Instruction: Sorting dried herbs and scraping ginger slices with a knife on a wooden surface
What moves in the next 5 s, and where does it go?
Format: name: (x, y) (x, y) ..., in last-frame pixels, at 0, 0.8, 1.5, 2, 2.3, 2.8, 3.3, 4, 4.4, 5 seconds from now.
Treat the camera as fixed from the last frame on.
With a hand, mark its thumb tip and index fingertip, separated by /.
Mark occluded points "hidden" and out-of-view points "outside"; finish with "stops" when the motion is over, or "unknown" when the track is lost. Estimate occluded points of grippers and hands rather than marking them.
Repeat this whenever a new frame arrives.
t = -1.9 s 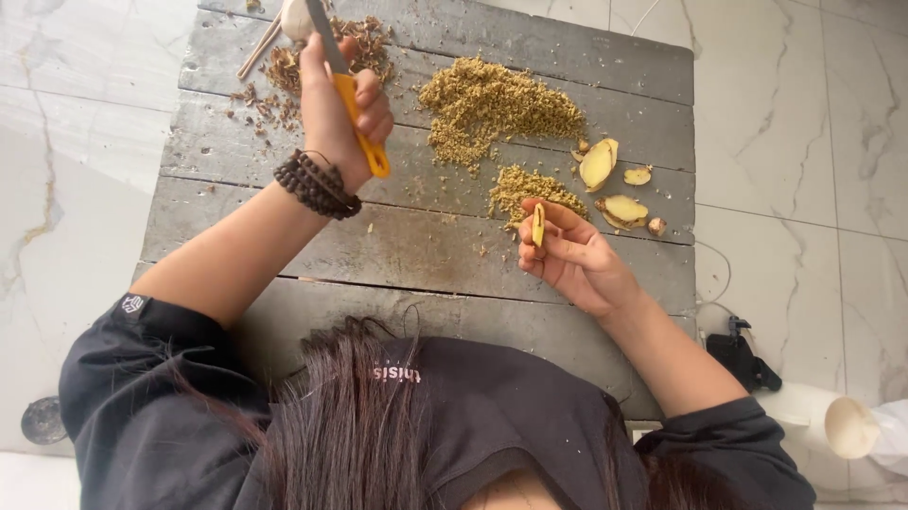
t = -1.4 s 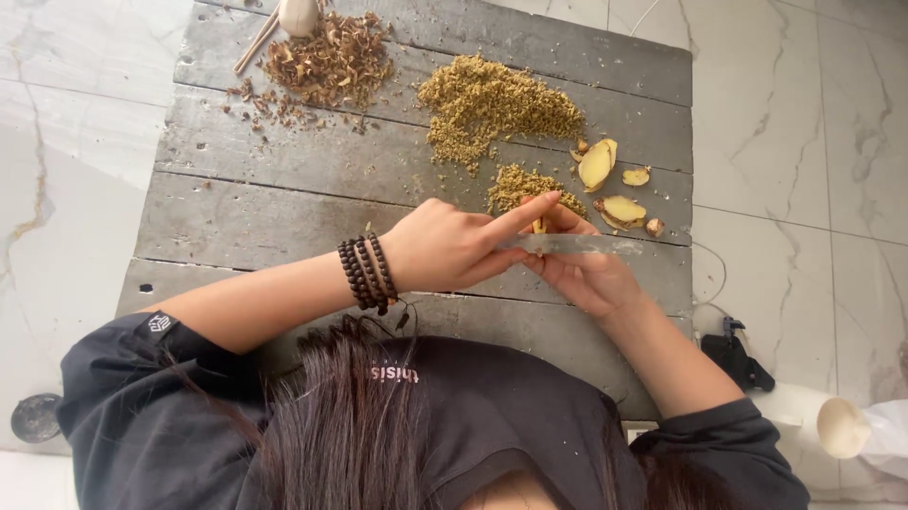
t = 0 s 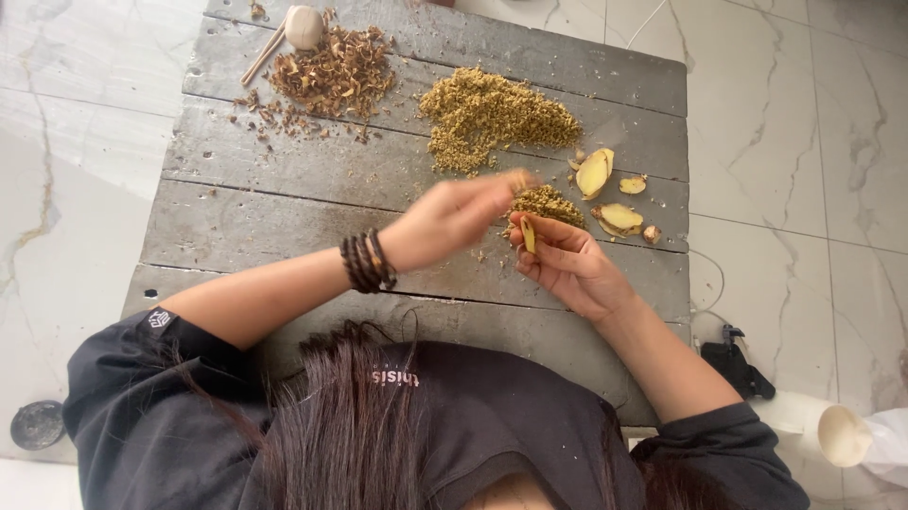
knife with yellow-orange handle: (508, 186) (322, 64) (512, 216) (524, 241) (524, 244) (525, 239) (527, 237) (525, 239) (526, 241) (530, 232)
left hand: (507, 198)/(528, 199) (363, 50)/(348, 36) (510, 243)/(507, 225) (517, 249)/(545, 195) (518, 253)/(540, 201) (517, 252)/(537, 201) (517, 253)/(532, 203) (517, 251)/(540, 201) (515, 252)/(541, 201) (515, 244)/(540, 209)
right hand: (538, 248)/(523, 217) (552, 244)/(524, 226) (529, 245)/(506, 228) (538, 248)/(528, 218) (535, 250)/(524, 225) (531, 251)/(523, 243) (527, 252)/(519, 258) (527, 250)/(515, 244) (525, 254)/(516, 246) (519, 253)/(512, 236)

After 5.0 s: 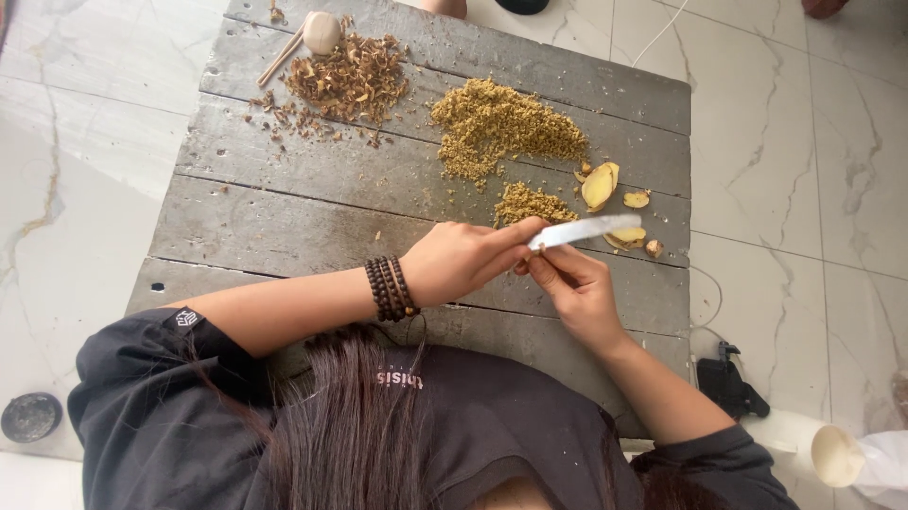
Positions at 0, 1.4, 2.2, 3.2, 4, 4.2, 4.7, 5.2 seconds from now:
knife with yellow-orange handle: (536, 241) hidden (477, 247) (491, 237) (487, 254) stops
small yellow ginger slice: (539, 249) (559, 231) (541, 247) (533, 254) stops
left hand: (521, 252)/(547, 218) (465, 199)/(490, 177) (420, 248)/(474, 236) (441, 238)/(499, 226) (436, 281)/(493, 248) stops
right hand: (524, 261)/(518, 244) (573, 232)/(552, 219) (533, 252)/(532, 238) (521, 256)/(524, 249) stops

